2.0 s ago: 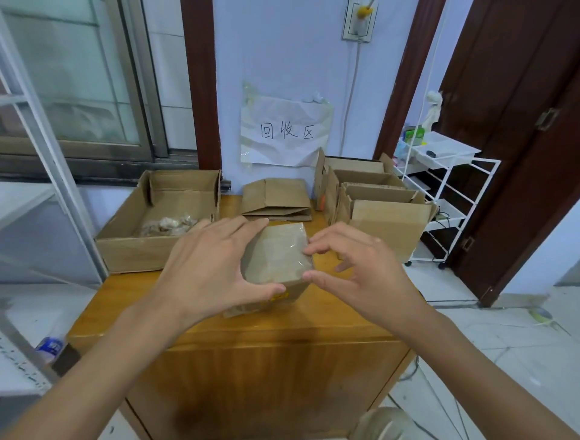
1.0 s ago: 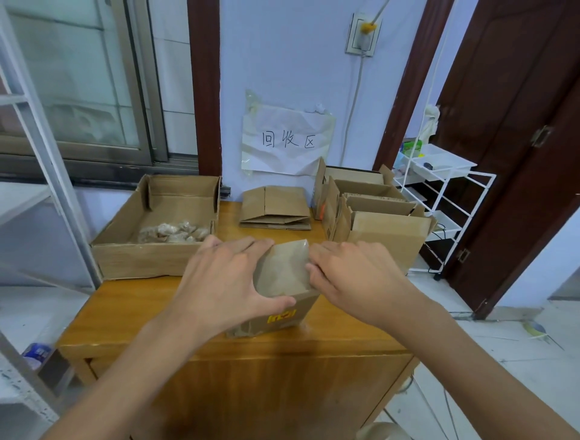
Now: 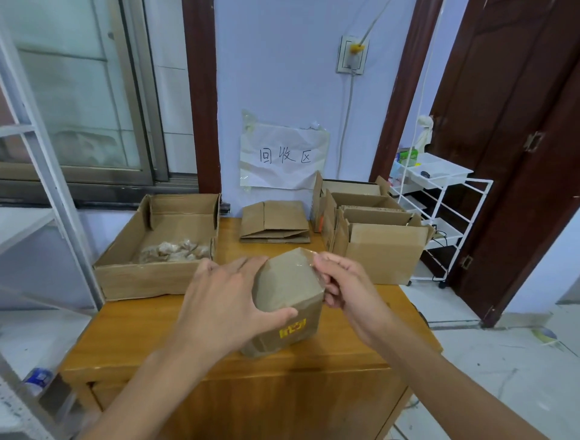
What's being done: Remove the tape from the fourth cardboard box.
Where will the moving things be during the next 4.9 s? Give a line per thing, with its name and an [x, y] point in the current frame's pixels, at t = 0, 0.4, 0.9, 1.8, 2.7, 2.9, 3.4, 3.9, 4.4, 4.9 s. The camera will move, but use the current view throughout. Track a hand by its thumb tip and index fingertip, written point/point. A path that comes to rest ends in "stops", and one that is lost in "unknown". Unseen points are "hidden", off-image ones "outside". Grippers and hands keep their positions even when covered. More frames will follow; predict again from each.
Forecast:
small cardboard box with yellow fragile stickers: [285, 303] [310, 323] [317, 328] [321, 333] [308, 306] [309, 310] [307, 317] [274, 318] stops
strip of clear packing tape: [312, 261] [303, 269] [300, 274] [277, 298] [260, 297] [259, 298] [275, 254] [308, 270] [319, 295] [322, 298]
left hand: [302, 311]/[271, 255] [293, 265]/[281, 272] [298, 259]/[263, 274] [268, 291]/[274, 309] [261, 290]/[251, 305] [280, 274]/[261, 295] [277, 251]/[249, 259] [310, 280]/[293, 256] [282, 308]/[293, 261] [310, 313]/[291, 270]
right hand: [314, 259]/[328, 285] [305, 256]/[300, 258] [296, 254]/[293, 264] [276, 274]/[279, 281] [310, 312]/[302, 232] [310, 308]/[302, 230] [292, 299]/[321, 234] [312, 277]/[296, 262] [306, 289]/[314, 264] [309, 257]/[331, 268]

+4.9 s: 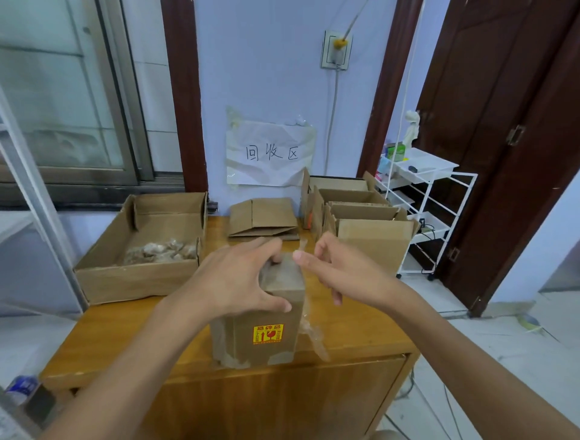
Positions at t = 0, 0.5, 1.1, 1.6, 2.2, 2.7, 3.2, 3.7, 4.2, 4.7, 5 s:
strip of clear packing tape: [306, 295] [308, 295] [307, 295] [310, 301] [310, 304] [310, 302] [309, 299] [313, 301] [312, 301] [310, 304] [312, 312]
left hand: [294, 309]/[275, 267] [297, 305]/[280, 264] [298, 303]/[278, 262] [300, 301]/[278, 261] [299, 297]/[278, 259] [298, 298]/[277, 258] [302, 298]/[278, 260] [306, 300]/[282, 261] [305, 299]/[282, 260] [299, 302]/[280, 258] [302, 303]/[282, 259]
right hand: [293, 254]/[315, 265] [301, 272]/[322, 276] [302, 272]/[310, 261] [311, 281]/[302, 269] [302, 287]/[307, 272] [299, 266]/[317, 276] [311, 273]/[323, 272] [319, 279]/[324, 267] [305, 285]/[310, 279] [310, 287]/[314, 287] [289, 271]/[316, 274]

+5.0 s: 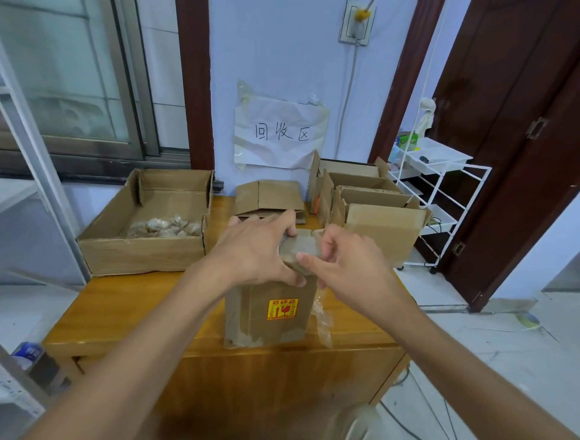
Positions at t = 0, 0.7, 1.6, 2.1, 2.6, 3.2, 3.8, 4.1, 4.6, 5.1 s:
small cardboard box with yellow fragile stickers: [271, 292] [277, 307] [290, 309] [285, 305] [283, 310] [280, 307] [285, 309] [288, 313] [289, 320] [283, 316]
strip of clear packing tape: [320, 295] [327, 293] [341, 298] [335, 303] [337, 301] [333, 258] [350, 266] [347, 281] [350, 283] [340, 287]
left hand: [310, 285]/[291, 239] [315, 297]/[298, 247] [328, 276]/[317, 240] [313, 280]/[316, 239] [309, 291]/[317, 234] [306, 284]/[317, 230] [309, 285]/[322, 234] [309, 288]/[323, 239] [309, 295]/[323, 244] [305, 288]/[316, 238]
right hand: [298, 251]/[326, 256] [321, 244]/[329, 233] [326, 271]/[315, 235] [325, 262]/[326, 259] [318, 269]/[319, 265] [340, 242]/[338, 251] [357, 240]/[356, 245] [358, 250]/[350, 262] [348, 244]/[344, 262] [336, 256]/[324, 271]

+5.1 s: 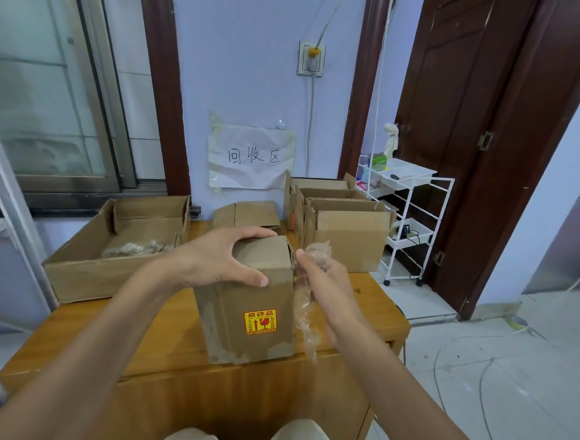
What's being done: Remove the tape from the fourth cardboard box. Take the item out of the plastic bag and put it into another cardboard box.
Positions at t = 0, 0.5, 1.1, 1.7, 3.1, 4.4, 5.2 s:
small cardboard box with yellow fragile stickers: [246, 302] [260, 271] [249, 287] [247, 278] [245, 270] stops
strip of clear packing tape: [308, 281] [286, 239] [300, 244] [344, 202] [253, 385] [248, 379] [251, 375]
left hand: [271, 280]/[280, 234] [266, 289]/[258, 202] [238, 292]/[220, 248] [259, 261]/[222, 243] [257, 359]/[269, 344] [231, 354]/[256, 353] [248, 369]/[254, 353]
right hand: [300, 250]/[293, 268] [270, 228]/[280, 240] [311, 225]/[308, 233] [334, 196]/[338, 210] [254, 365]/[251, 348] [257, 363]/[253, 347] [264, 367]/[262, 367]

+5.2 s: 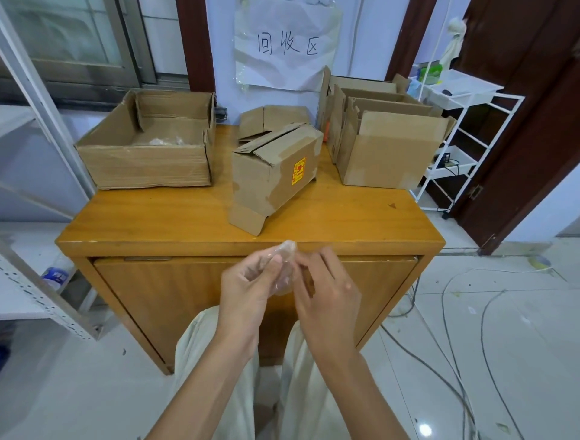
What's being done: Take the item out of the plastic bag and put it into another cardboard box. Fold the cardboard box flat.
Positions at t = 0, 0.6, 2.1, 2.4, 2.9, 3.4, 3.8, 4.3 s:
strip of clear packing tape: [285, 263] [293, 282] [284, 282] [281, 289] [288, 271] [186, 131] [142, 115] hidden
left hand: [282, 257]/[287, 244] [293, 272]/[298, 263] [285, 283]/[284, 271] [284, 290]/[292, 288] [287, 277]/[288, 266] [163, 115]/[174, 104] [116, 141]/[103, 102] [210, 129]/[222, 117]
right hand: [297, 257]/[295, 257] [310, 273]/[312, 262] [299, 281]/[284, 279] [286, 289]/[283, 284] [292, 280]/[292, 269] [190, 120]/[188, 124] [136, 109]/[137, 111] [267, 112]/[295, 119]

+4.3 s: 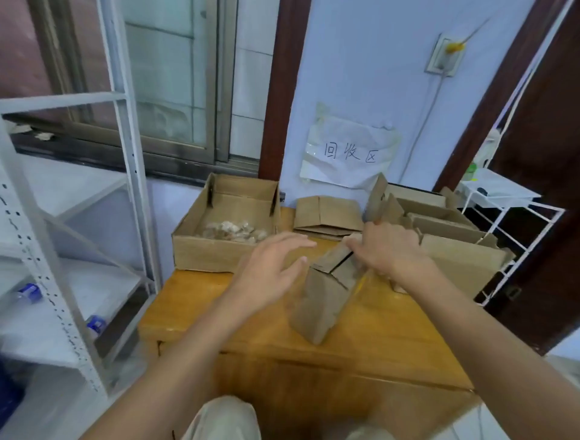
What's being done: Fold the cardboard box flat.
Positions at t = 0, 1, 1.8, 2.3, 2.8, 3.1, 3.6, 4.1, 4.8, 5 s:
small cardboard box with yellow fragile stickers: [333, 287] [348, 311] [354, 309] [354, 311] [351, 306] [367, 284] [358, 306] [344, 305] [334, 321] [332, 320]
left hand: [305, 255]/[314, 243] [326, 273]/[335, 259] [379, 342]/[330, 269] [374, 337]/[334, 267] [376, 334]/[335, 269] [340, 276]/[306, 248] [326, 309]/[316, 301] [311, 294]/[310, 257] [346, 315]/[333, 285] [343, 317]/[329, 288]
right hand: [347, 234]/[368, 240] [345, 286]/[362, 260] [366, 261]/[381, 268] [357, 266]/[380, 263] [347, 238]/[364, 246] [379, 233]/[401, 251] [405, 322]/[404, 278] [389, 311]/[398, 292] [356, 309]/[358, 287] [353, 312]/[362, 298]

